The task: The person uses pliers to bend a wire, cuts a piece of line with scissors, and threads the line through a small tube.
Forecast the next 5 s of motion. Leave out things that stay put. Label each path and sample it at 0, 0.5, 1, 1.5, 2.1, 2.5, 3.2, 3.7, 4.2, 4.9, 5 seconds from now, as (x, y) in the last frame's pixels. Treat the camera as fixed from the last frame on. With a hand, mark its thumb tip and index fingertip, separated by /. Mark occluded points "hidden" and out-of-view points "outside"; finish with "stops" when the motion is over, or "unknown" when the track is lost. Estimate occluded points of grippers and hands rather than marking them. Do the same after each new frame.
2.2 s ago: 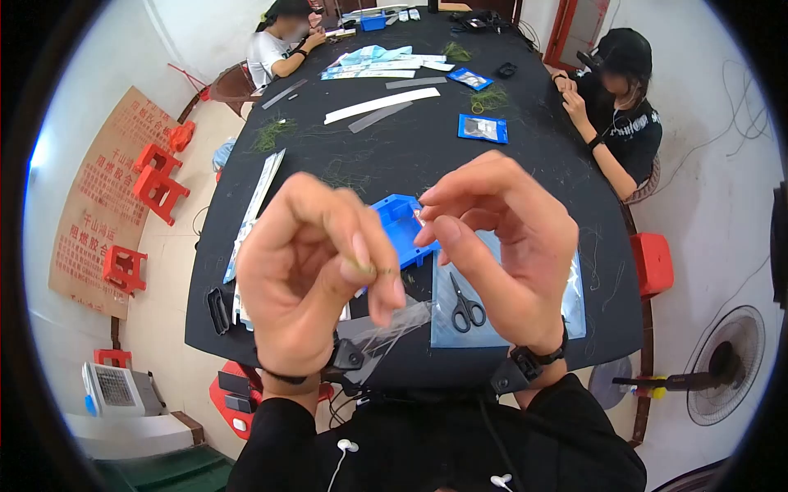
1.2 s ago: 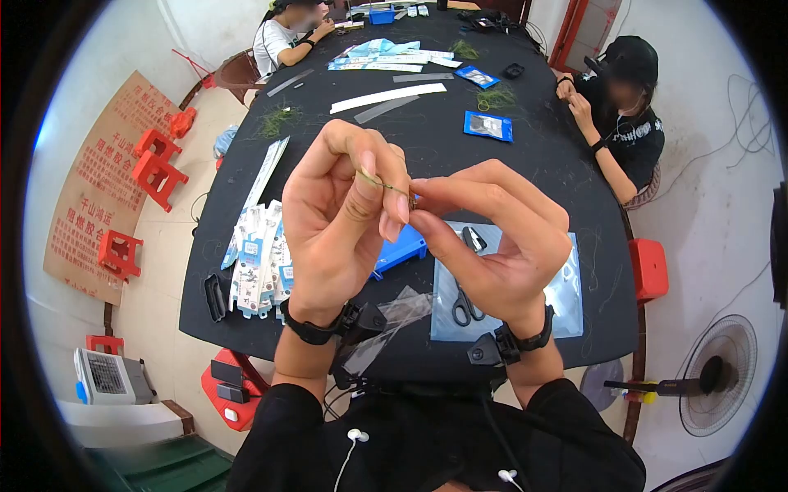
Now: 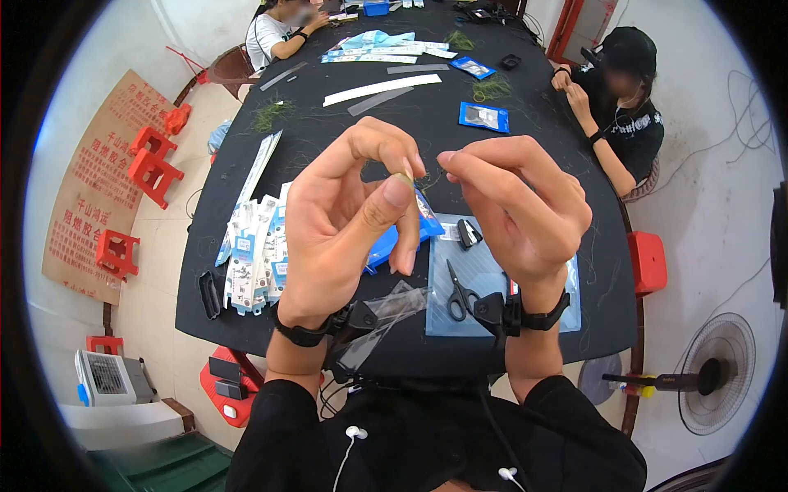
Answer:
green fishing line with hooks: (421, 182) (425, 184) (429, 191) (436, 195) (443, 203) (445, 195) (441, 188) (434, 176) stops
left hand: (404, 181)/(409, 173) (412, 177)/(420, 173) (415, 181)/(418, 175) (425, 187)/(431, 184) (432, 194)/(437, 190) (437, 192)/(440, 184) (428, 186)/(437, 181) (420, 177)/(423, 170) (423, 172)/(437, 169) (419, 169)/(424, 162) (421, 171)/(426, 163)
right hand: (463, 183)/(455, 159) (447, 198)/(436, 177) (447, 181)/(434, 172) (459, 184)/(443, 186) (459, 198)/(451, 196) (453, 200)/(456, 190) (445, 194)/(459, 174) (439, 198)/(431, 183) (445, 185)/(441, 178) stops

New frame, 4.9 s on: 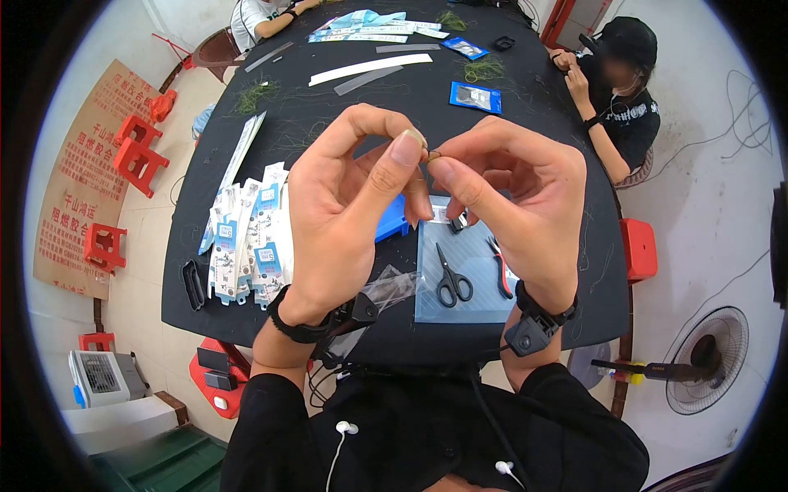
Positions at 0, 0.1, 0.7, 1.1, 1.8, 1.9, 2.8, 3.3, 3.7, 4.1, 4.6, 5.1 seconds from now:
green fishing line with hooks: (430, 153) (432, 152) (437, 173) (438, 179) (309, 169) (306, 169) (300, 183) (301, 189) (302, 189) (304, 185) (312, 187) (319, 181)
left hand: (413, 145)/(417, 138) (415, 147)/(420, 139) (418, 156)/(421, 152) (422, 168)/(425, 161) (256, 174)/(277, 154) (253, 173)/(274, 162) (284, 186)/(282, 200) (288, 189)/(282, 207) (284, 191)/(284, 206) (287, 198)/(286, 208) (293, 213)/(291, 212) (297, 229)/(294, 209)
right hand: (440, 173)/(439, 156) (441, 170)/(440, 156) (443, 181)/(440, 168) (444, 197)/(437, 181) (318, 185)/(316, 174) (315, 185)/(314, 176) (305, 187)/(309, 186) (307, 194)/(312, 190) (310, 196)/(314, 190) (307, 187)/(313, 189) (312, 187)/(323, 192) (314, 180)/(326, 191)

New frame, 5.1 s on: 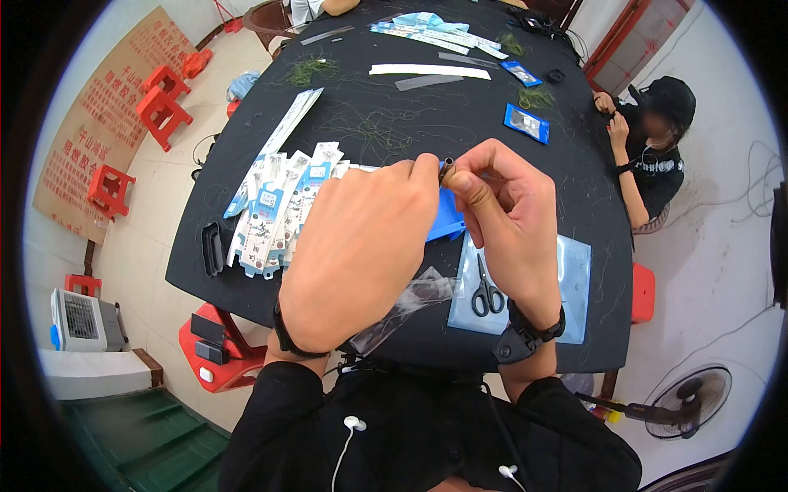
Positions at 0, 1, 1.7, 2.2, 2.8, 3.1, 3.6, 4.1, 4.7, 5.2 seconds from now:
green fishing line with hooks: (448, 173) (450, 185) (452, 185) (457, 182) (472, 180) (470, 183) (467, 183) (461, 179) (447, 181) (449, 189)
left hand: (406, 214)/(410, 193) (409, 204)/(412, 193) (407, 205)/(413, 189) (428, 166)/(423, 167) (451, 171)/(463, 165) (436, 165)/(454, 166) (433, 157)/(459, 162) (432, 156)/(460, 157) (424, 179)/(448, 155) (427, 204)/(449, 129)
right hand: (452, 172)/(453, 185) (455, 178)/(453, 195) (461, 184)/(459, 192) (464, 180)/(462, 194) (474, 178)/(468, 194) (471, 181)/(463, 195) (480, 174)/(471, 185) (474, 170)/(466, 183) (458, 190)/(459, 188) (449, 207)/(461, 188)

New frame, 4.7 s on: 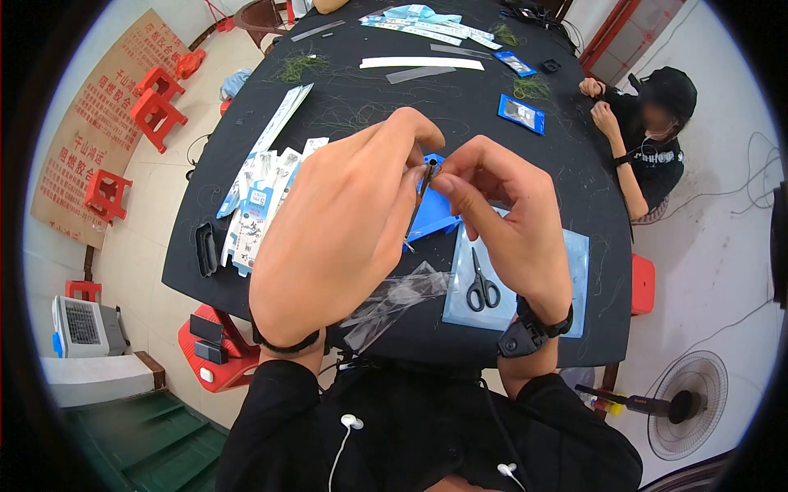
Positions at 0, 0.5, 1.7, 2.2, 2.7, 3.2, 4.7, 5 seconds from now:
green fishing line with hooks: (430, 176) (433, 184) (424, 184) (421, 188) (417, 192) hidden hidden hidden
clear plastic sleeve: hidden hidden hidden hidden hidden (356, 268) (460, 211) (477, 194)
left hand: (405, 174)/(430, 148) (412, 200)/(432, 121) (393, 187)/(442, 146) (414, 200)/(476, 156) (399, 185)/(440, 150) (401, 178)/(442, 152) (454, 205)/(443, 200) (454, 202)/(442, 196)
right hand: (442, 185)/(443, 182) (433, 203)/(446, 182) (512, 224)/(521, 215) (468, 237)/(470, 215) (397, 282)/(384, 250) (385, 280)/(383, 267) (489, 185)/(483, 173) (506, 168)/(500, 164)

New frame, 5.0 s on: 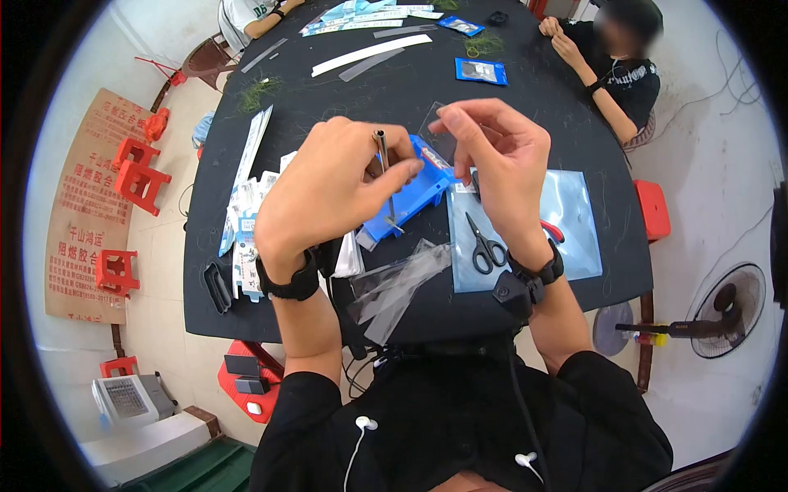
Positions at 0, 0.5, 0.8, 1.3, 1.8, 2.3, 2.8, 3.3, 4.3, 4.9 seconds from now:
clear plastic sleeve: (428, 154) (466, 127) (435, 141) (458, 174) (443, 67) (431, 71) (469, 87) (415, 92) (385, 62) (385, 174)
left hand: (410, 168)/(400, 167) (411, 168)/(398, 162) (413, 166)/(406, 154) (409, 159)/(394, 157) (403, 165)/(386, 171) (410, 163)/(391, 169) (407, 199)/(400, 143) (388, 186)/(395, 126) (309, 76)/(320, 89) (255, 53)/(282, 82)
right hand: (448, 119)/(443, 118) (415, 188)/(418, 186) (409, 202)/(410, 195) (444, 201)/(442, 178) (431, 88)/(443, 64) (410, 99)/(430, 79) (394, 116)/(407, 72) (385, 143)/(383, 100) (377, 156)/(374, 134) (393, 213)/(390, 204)

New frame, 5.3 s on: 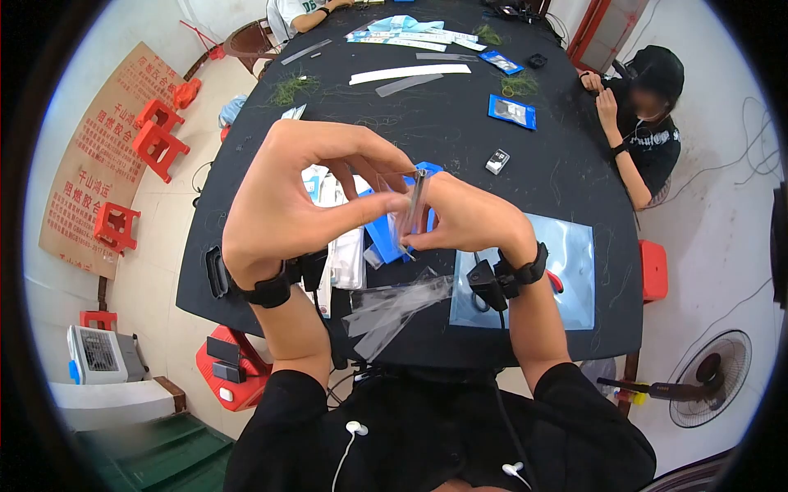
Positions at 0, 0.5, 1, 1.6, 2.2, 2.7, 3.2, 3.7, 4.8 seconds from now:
clear plastic sleeve: (408, 207) (414, 207) (403, 167) (104, 220) (236, 319) (401, 298) (402, 319) (421, 316) (422, 320)
left hand: (392, 191)/(401, 164) (392, 178)/(397, 169) (362, 141)/(363, 123) (89, 190)/(93, 182) (220, 270)/(216, 263) (394, 283)/(402, 261) (371, 263)/(394, 218) (389, 252)/(406, 212) (393, 247)/(415, 207)
right hand: (409, 243)/(409, 233) (409, 237)/(412, 233) (418, 260)/(400, 217) (485, 252)/(484, 221) (548, 341)/(562, 291) (421, 288)/(421, 228) (452, 282)/(457, 274) (443, 313)/(446, 290) (459, 283)/(447, 278)

